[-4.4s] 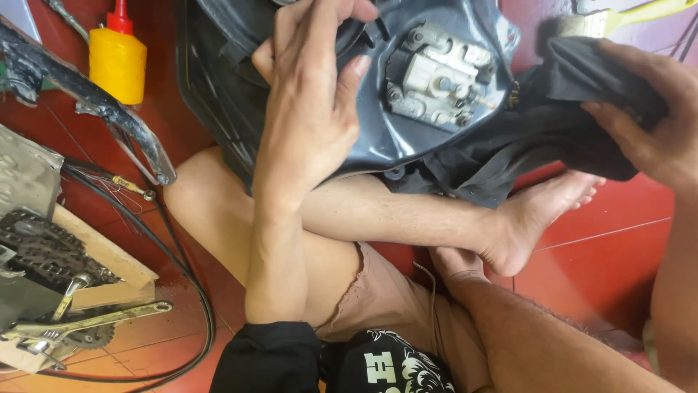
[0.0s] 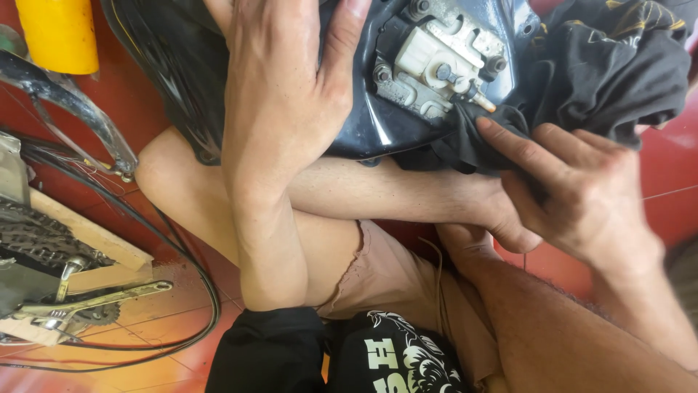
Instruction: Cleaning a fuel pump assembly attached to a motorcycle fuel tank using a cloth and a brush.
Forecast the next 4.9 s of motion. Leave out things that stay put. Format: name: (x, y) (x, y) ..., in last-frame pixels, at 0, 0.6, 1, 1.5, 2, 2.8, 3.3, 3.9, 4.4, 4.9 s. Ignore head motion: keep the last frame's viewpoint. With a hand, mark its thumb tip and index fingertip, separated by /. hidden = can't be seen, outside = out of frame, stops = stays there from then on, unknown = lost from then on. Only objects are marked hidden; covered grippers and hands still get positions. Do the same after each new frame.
black motorcycle fuel tank with pump: hidden (323, 10) outside outside outside outside outside outside outside outside
black cloth with gold print: (583, 93) (594, 87) (598, 53) (636, 45) (627, 49) (617, 50) (613, 56) (613, 54) (615, 46) (588, 28)
right hand: (518, 161)/(490, 120) (558, 170)/(516, 135) (569, 112)/(525, 90) (555, 127)/(514, 84) (542, 138)/(514, 82) (539, 124)/(503, 85) (542, 128)/(507, 95) (543, 138)/(505, 86) (562, 121)/(525, 63) (583, 92)/(524, 49)

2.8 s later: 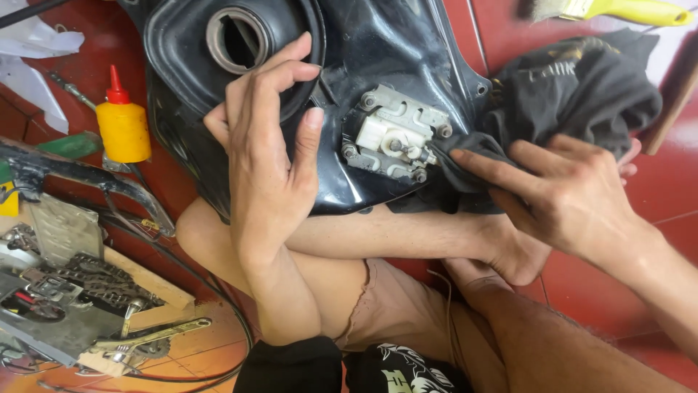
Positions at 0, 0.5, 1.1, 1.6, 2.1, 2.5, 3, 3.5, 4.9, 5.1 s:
black motorcycle fuel tank with pump: (322, 82) (320, 91) (314, 90) (308, 95) (298, 100) (290, 101) (286, 105) (285, 107) (281, 109) (278, 110)
black cloth with gold print: (556, 115) (559, 115) (556, 117) (546, 118) (528, 100) (515, 94) (511, 95) (534, 118) stops
left hand: (328, 104)/(317, 70) (323, 109)/(314, 74) (322, 109)/(312, 70) (323, 111)/(314, 72) (326, 111)/(309, 70) (325, 110)/(306, 66) (325, 110)/(301, 63) (333, 117)/(298, 67) (329, 122)/(301, 78) (325, 123)/(297, 78)
right hand: (505, 176)/(464, 149) (513, 176)/(471, 155) (513, 186)/(467, 149) (515, 179)/(474, 135) (531, 152)/(475, 121) (526, 150)/(474, 114) (512, 169)/(499, 127) (514, 164)/(482, 134) (515, 173)/(505, 148) (515, 183)/(505, 147)

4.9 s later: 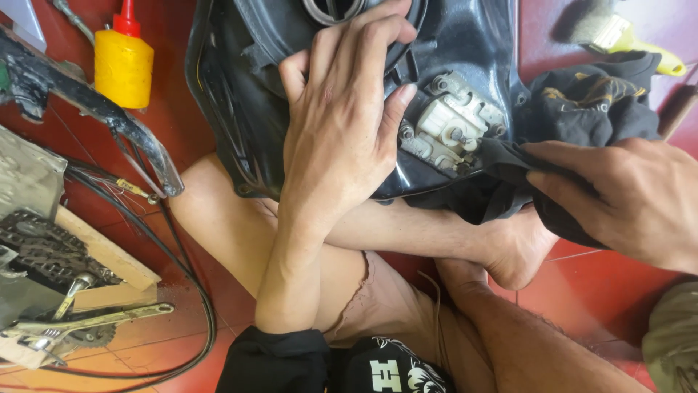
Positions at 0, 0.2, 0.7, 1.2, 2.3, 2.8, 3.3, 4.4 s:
black motorcycle fuel tank with pump: (365, 63) (362, 63) (362, 60) (372, 57) (387, 32) (381, 32) (378, 57) (365, 78)
black cloth with gold print: (567, 131) (570, 131) (570, 123) (588, 138) stops
yellow-handled paintbrush: (626, 44) (626, 44) (626, 44) (626, 44) (626, 44) (646, 74) (677, 123) (590, 246)
left hand: (407, 90)/(408, 31) (403, 90)/(405, 30) (409, 84)/(405, 25) (414, 81)/(408, 9) (421, 62)/outside (417, 58)/outside (418, 85)/(419, 18) (401, 97)/(408, 23)
right hand: (548, 180)/(537, 156) (551, 188)/(544, 153) (527, 174)/(522, 136) (563, 193)/(569, 170) (646, 57)/(670, 22) unknown

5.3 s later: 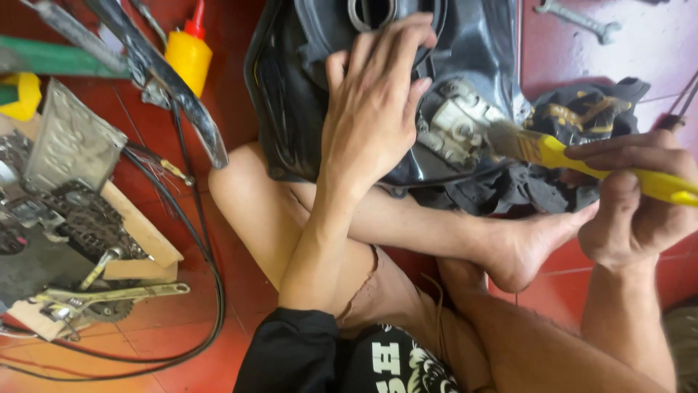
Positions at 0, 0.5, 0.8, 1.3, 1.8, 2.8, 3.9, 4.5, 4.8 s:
yellow-handled paintbrush: (578, 160) (556, 151) (570, 164) (556, 205) (547, 209) (533, 226) (525, 215) (558, 203) (588, 176)
right hand: (620, 173)/(618, 154) (570, 157)/(569, 148) (586, 171)/(586, 160) (559, 211)/(558, 207) (561, 236)/(564, 221) (546, 248)/(541, 248) (537, 240)/(534, 222) (572, 211)/(577, 200) (619, 176)/(616, 165)

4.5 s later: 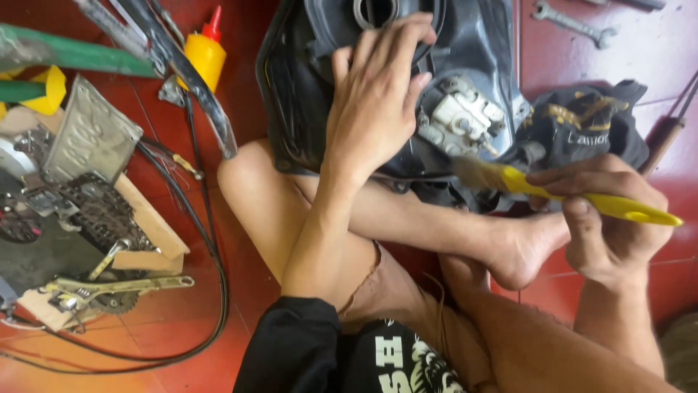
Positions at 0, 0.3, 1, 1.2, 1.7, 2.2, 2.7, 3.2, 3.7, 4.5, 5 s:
black motorcycle fuel tank with pump: (393, 63) (397, 62) (409, 56) (408, 54) (409, 53) (408, 56) (399, 59) stops
yellow-handled paintbrush: (551, 191) (579, 167) (640, 81) (573, 109) (585, 132) (556, 196) (517, 198) (544, 192) (610, 121) (575, 141) (584, 133)
left hand: (420, 80)/(431, 34) (423, 80)/(433, 27) (424, 77)/(435, 24) (428, 77)/(436, 32) (426, 75)/(437, 17) (430, 76)/(439, 26) (425, 80)/(435, 27) (426, 83)/(436, 37) stops
right hand: (563, 198)/(568, 187) (608, 166)/(606, 156) (676, 84)/(669, 66) (589, 111)/(588, 103) (632, 136)/(625, 123) (556, 198)/(557, 197) (519, 200)/(519, 194) (565, 202)/(567, 193) (642, 127)/(640, 112) (600, 153)/(603, 148) (653, 135)/(613, 132)

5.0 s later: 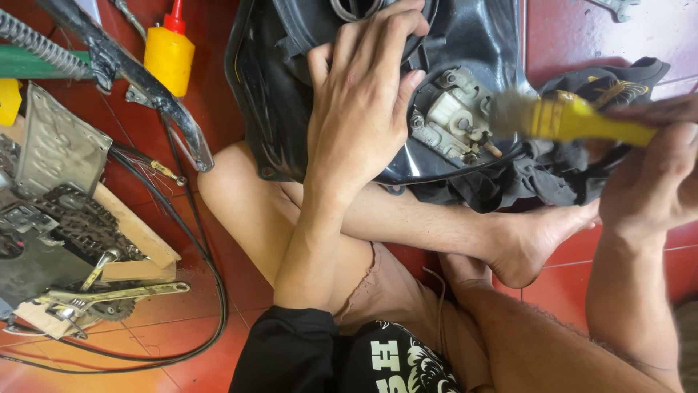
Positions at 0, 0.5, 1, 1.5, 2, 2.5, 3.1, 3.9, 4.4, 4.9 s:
black motorcycle fuel tank with pump: (380, 55) (377, 56) (358, 75) (359, 66) (354, 64) (353, 51) (343, 83) (352, 120) (384, 96) (393, 135)
yellow-handled paintbrush: (600, 124) (603, 128) (527, 169) (561, 209) (527, 190) (538, 199) (519, 70) (610, 229) (508, 219) (597, 144)
left hand: (413, 78)/(422, 25) (415, 74)/(423, 22) (404, 64)/(404, 18) (390, 63)/(408, 9) (400, 54)/(412, 15) (388, 59)/(412, 8) (376, 33)/(388, 3) (233, 98)/(202, 66) (292, 111)/(235, 73) (444, 324)/(368, 269)
right hand: (683, 129)/(634, 123) (689, 116)/(654, 118) (554, 185)/(548, 183) (594, 206)/(585, 203) (558, 221)/(567, 182) (572, 193)/(564, 193) (570, 57)/(568, 71) (663, 203)/(638, 202) (501, 207)/(516, 153) (630, 92)/(618, 17)

